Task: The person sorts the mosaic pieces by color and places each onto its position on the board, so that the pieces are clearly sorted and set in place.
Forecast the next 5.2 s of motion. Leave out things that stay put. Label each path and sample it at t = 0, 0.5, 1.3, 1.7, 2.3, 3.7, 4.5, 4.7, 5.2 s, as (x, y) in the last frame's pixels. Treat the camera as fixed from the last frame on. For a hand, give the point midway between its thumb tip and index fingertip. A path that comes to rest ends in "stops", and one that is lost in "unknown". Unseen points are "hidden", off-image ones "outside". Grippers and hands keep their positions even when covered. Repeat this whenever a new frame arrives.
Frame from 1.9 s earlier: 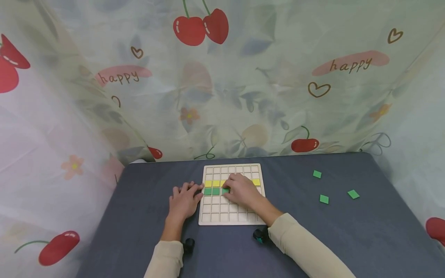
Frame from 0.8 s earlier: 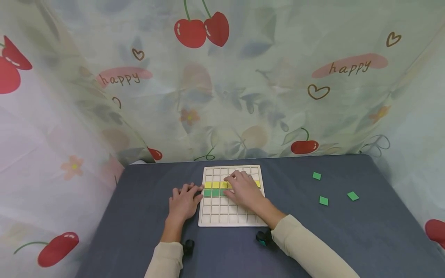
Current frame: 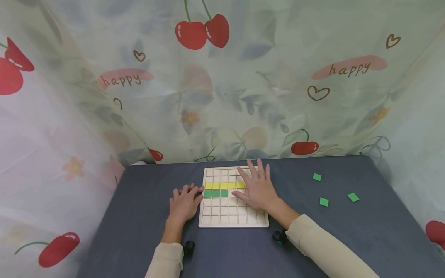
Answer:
green square mosaic tile: (317, 177) (317, 177) (317, 177) (317, 177) hidden (317, 179) (308, 176) (304, 176) (291, 177)
right hand: (235, 178) (246, 177) (269, 178) (281, 178) (294, 177) (311, 176) (302, 175) (298, 175) (286, 175)

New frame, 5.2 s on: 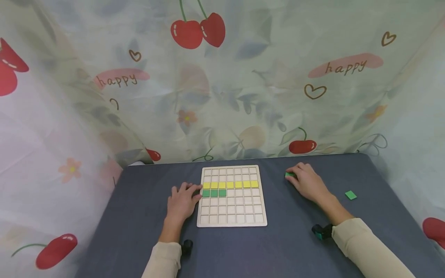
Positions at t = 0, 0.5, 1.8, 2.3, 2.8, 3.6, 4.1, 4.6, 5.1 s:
green square mosaic tile: (289, 175) (276, 175) (242, 184) (235, 189) (230, 193) stops
right hand: (284, 174) (272, 173) (239, 184) (232, 189) (227, 192) (230, 193) (228, 185) (235, 184) (245, 185)

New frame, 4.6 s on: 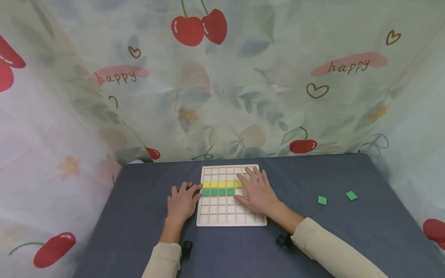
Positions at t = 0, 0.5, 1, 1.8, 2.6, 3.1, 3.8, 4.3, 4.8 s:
green square mosaic tile: (322, 200) (322, 200) (322, 200) (322, 200) (322, 200) (322, 199) (308, 191) (293, 188) (276, 187)
right hand: (236, 183) (245, 184) (258, 185) (289, 186) (310, 192) (316, 198) (302, 191) (288, 187) (271, 186)

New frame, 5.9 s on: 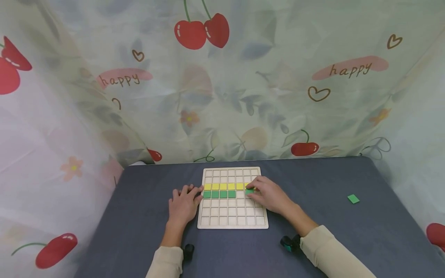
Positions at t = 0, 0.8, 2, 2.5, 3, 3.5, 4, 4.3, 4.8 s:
green square mosaic tile: (249, 192) (241, 193) stops
right hand: (246, 191) (238, 197) (239, 194) (241, 186) (250, 182) (261, 183) (277, 183) (287, 184) (305, 185)

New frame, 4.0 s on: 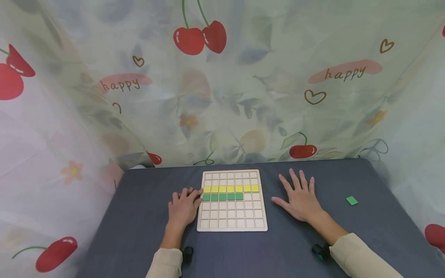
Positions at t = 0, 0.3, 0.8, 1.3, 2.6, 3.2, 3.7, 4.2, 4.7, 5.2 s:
green square mosaic tile: (352, 201) (352, 201) (352, 201) hidden (351, 201) (342, 199) (328, 196) (315, 193) (302, 193) (286, 193)
right hand: (275, 185) (285, 185) (304, 187) (323, 188) (341, 194) (332, 194) (320, 191) (307, 189) (295, 190) (280, 191)

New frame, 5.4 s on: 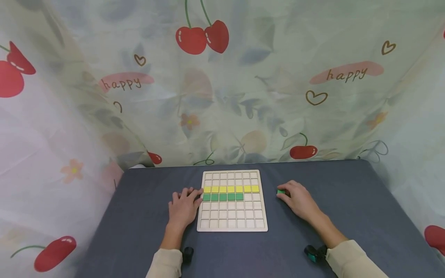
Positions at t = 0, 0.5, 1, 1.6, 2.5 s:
green square mosaic tile: (281, 192) (267, 191) (253, 192) (248, 196) (247, 196)
right hand: (275, 190) (262, 189) (249, 191) (243, 195) (246, 195)

